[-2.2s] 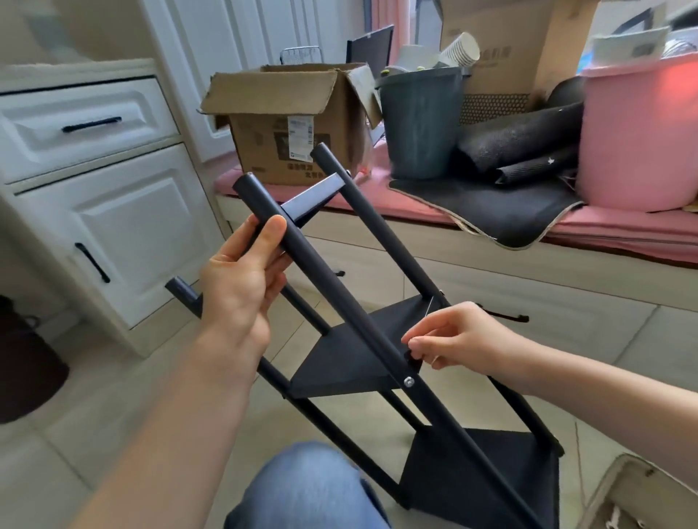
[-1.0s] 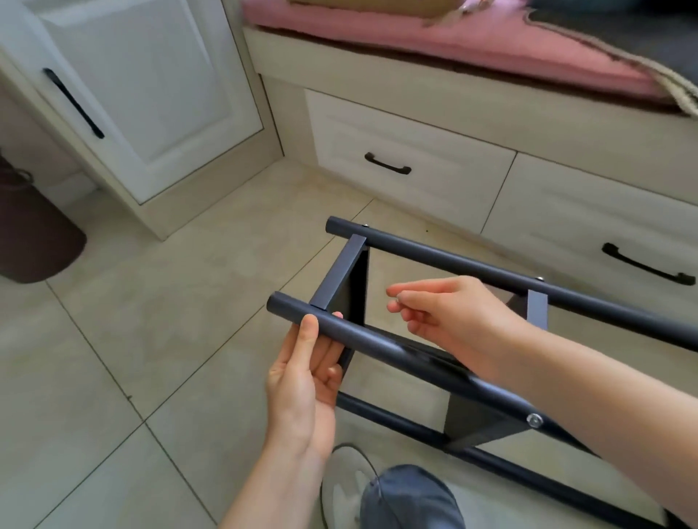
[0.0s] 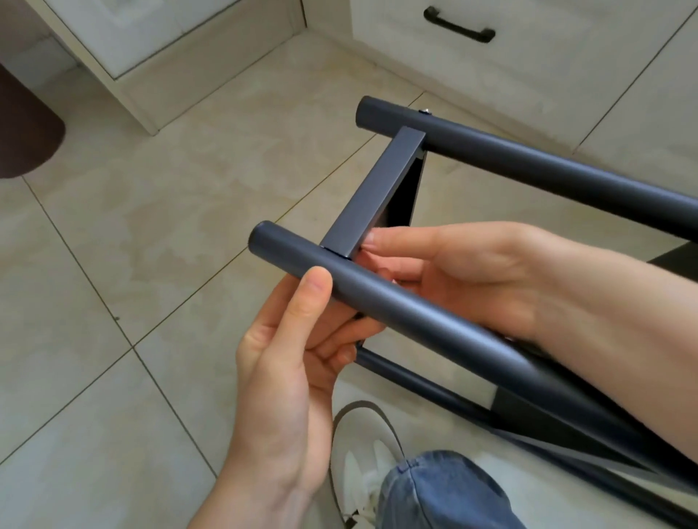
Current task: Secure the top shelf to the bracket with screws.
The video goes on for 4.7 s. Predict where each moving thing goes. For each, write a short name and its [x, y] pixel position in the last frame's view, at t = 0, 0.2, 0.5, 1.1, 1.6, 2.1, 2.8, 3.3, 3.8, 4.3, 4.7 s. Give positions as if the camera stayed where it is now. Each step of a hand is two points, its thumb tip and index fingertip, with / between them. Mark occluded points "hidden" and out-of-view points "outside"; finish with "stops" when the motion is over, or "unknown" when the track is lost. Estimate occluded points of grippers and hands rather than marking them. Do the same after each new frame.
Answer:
black three-tier shelf rack: [513, 365] [531, 367] [549, 377] [547, 386] [546, 392] [537, 389] [530, 388] [530, 394] [528, 394] [524, 404] [526, 406]
left hand: [327, 276]/[350, 254] [330, 277]/[354, 265] [343, 271]/[351, 274] [316, 282]/[338, 289] [311, 288]/[326, 315] [310, 290]/[328, 315] [303, 290]/[330, 275] [310, 285]/[337, 273] [308, 294]/[339, 277] [309, 293]/[334, 280] [303, 294]/[337, 280]
right hand: [354, 243]/[346, 251] [350, 243]/[350, 250] [358, 250]/[353, 267] [362, 259]/[342, 260] [346, 268]/[353, 260] [344, 275]/[349, 280] [339, 270]/[340, 279] [333, 272]/[328, 280] [334, 272]/[343, 288] [324, 272]/[315, 278] [325, 273]/[330, 287]

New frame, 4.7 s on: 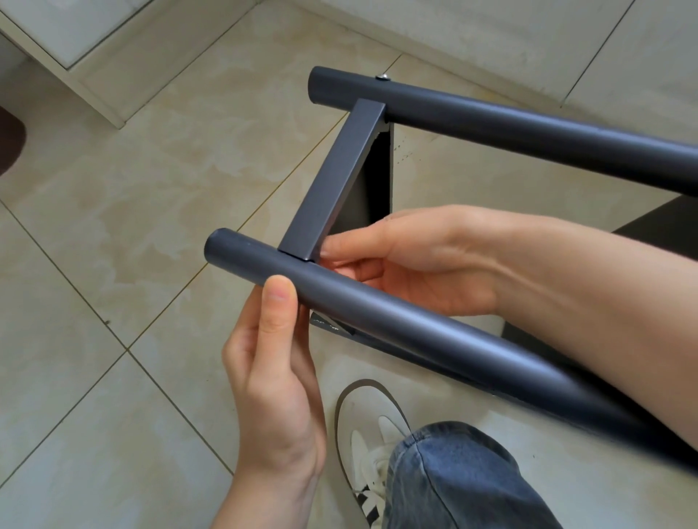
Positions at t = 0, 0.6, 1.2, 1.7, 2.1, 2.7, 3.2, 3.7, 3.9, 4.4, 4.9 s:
left hand: [278, 277]/[315, 259] [275, 281]/[321, 257] [270, 276]/[316, 258] [274, 275]/[320, 258] [276, 269]/[331, 252] [275, 267]/[321, 251] stops
right hand: [304, 253]/[310, 268] [307, 247]/[310, 263] [305, 244]/[313, 271] [311, 241]/[323, 255] [309, 240]/[337, 268] [309, 246]/[322, 261] [310, 237]/[330, 263] [313, 246]/[322, 253] [308, 234]/[328, 258] [315, 239]/[323, 245] [312, 246]/[322, 255]

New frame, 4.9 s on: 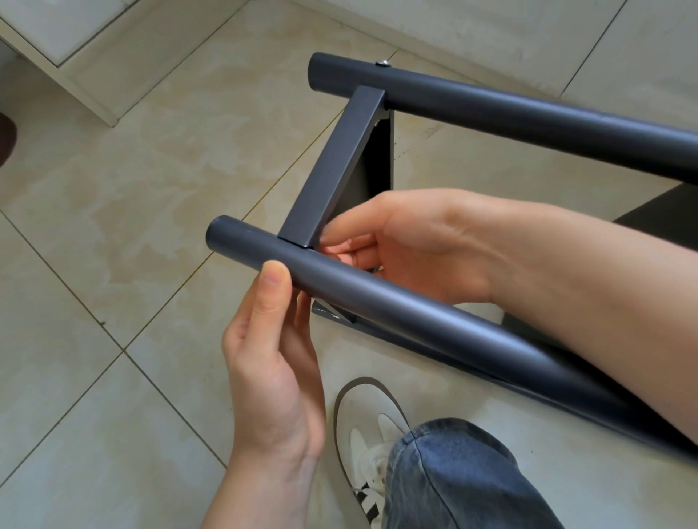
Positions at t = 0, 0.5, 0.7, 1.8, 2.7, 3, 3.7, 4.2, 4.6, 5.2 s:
black three-tier shelf rack: [523, 360] [524, 361] [520, 359] [531, 361] [577, 358] [609, 374] hidden hidden hidden hidden
left hand: [272, 265]/[319, 248] [268, 265]/[315, 249] [271, 266]/[319, 249] [273, 264]/[318, 246] [276, 266]/[311, 243] [256, 252]/[295, 232] unknown
right hand: [309, 245]/[319, 254] [306, 242]/[316, 264] [312, 245]/[320, 249] [304, 239]/[304, 260] [344, 189]/[323, 195] [308, 176]/[306, 175] unknown

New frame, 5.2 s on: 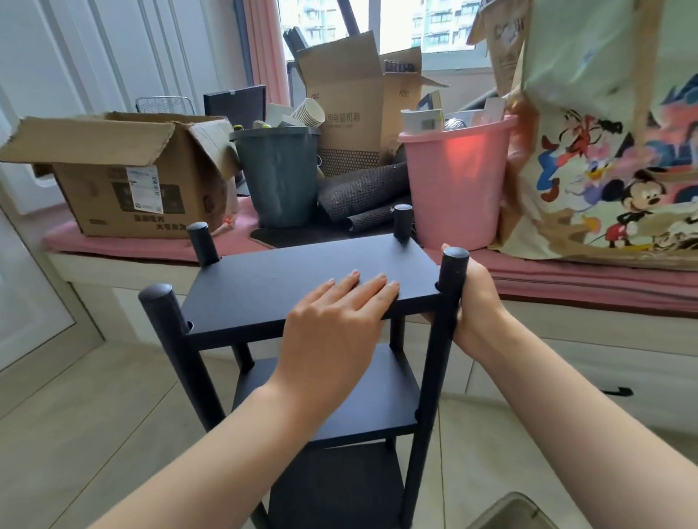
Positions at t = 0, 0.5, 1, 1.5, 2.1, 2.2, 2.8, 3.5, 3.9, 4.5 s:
black three-tier shelf rack: [349, 398] [313, 373] [322, 378] [315, 379] [315, 385] [318, 382] [331, 418] [319, 439] [300, 456] [287, 443]
left hand: [362, 319]/[382, 287] [390, 303]/[403, 286] [240, 228]/[246, 201] [208, 290]/[208, 291] [233, 291]/[235, 298] [234, 293]/[231, 300] [294, 293]/[323, 306] [305, 319]/[316, 328] [299, 339]/[313, 349] [274, 330]/[289, 328]
right hand: [436, 247]/[408, 264] [429, 269]/[434, 278] [414, 270]/[433, 324] [412, 262]/[441, 276] [411, 263]/[433, 272] [413, 264]/[439, 281] [326, 297]/[322, 333] [304, 315]/[294, 331] [309, 333]/[303, 348] [275, 331]/[268, 352]

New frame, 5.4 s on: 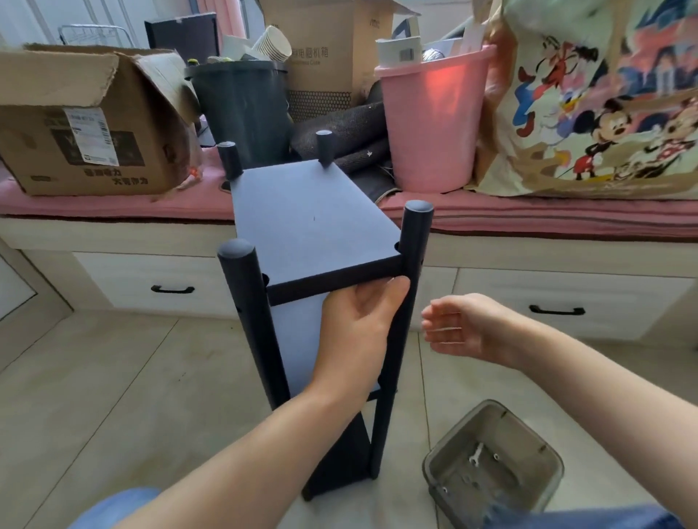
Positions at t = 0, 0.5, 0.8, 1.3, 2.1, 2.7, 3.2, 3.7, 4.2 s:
black three-tier shelf rack: [311, 338] [310, 333] [310, 333] [281, 320] [273, 324] [278, 322] [287, 313] [286, 314] [260, 309]
translucent brown plastic bin: [492, 466] [500, 460] [490, 465] [418, 437] [398, 443] stops
left hand: [407, 275]/[417, 267] [410, 285]/[413, 276] [418, 293]/[412, 275] [381, 281]/[357, 253] [329, 272]/[312, 242] [338, 281]/[335, 258] [342, 282]/[344, 263] [342, 284]/[341, 260] [303, 227]/[340, 240]
right hand: [430, 309]/[424, 321] [432, 467]/[437, 476] [443, 495]/[441, 468] [423, 499]/[383, 465] [398, 503]/[385, 497] [403, 477]/[401, 476] [393, 492]/[388, 480] [389, 475]/[390, 460] [383, 405]/[382, 400]

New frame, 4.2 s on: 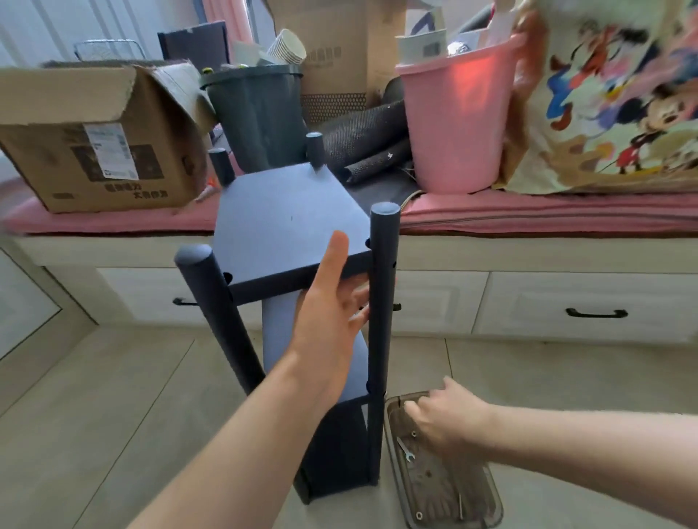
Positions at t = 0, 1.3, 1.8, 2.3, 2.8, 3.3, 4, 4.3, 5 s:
black three-tier shelf rack: [305, 333] [310, 347] stops
left hand: [353, 242]/[384, 251] [360, 248]/[377, 248] [361, 246]/[377, 249] [355, 250]/[364, 256] [353, 249]/[356, 251] [354, 250]/[367, 254] [355, 247]/[370, 247] [356, 250]/[377, 253] [354, 252]/[369, 253]
right hand: [425, 422]/[423, 416] [413, 274]/[416, 295] [403, 277]/[408, 286] [392, 260]/[398, 285] [389, 264]/[409, 279] [392, 262]/[401, 298] [388, 269]/[428, 299] [403, 260]/[438, 298] [404, 270]/[427, 291]

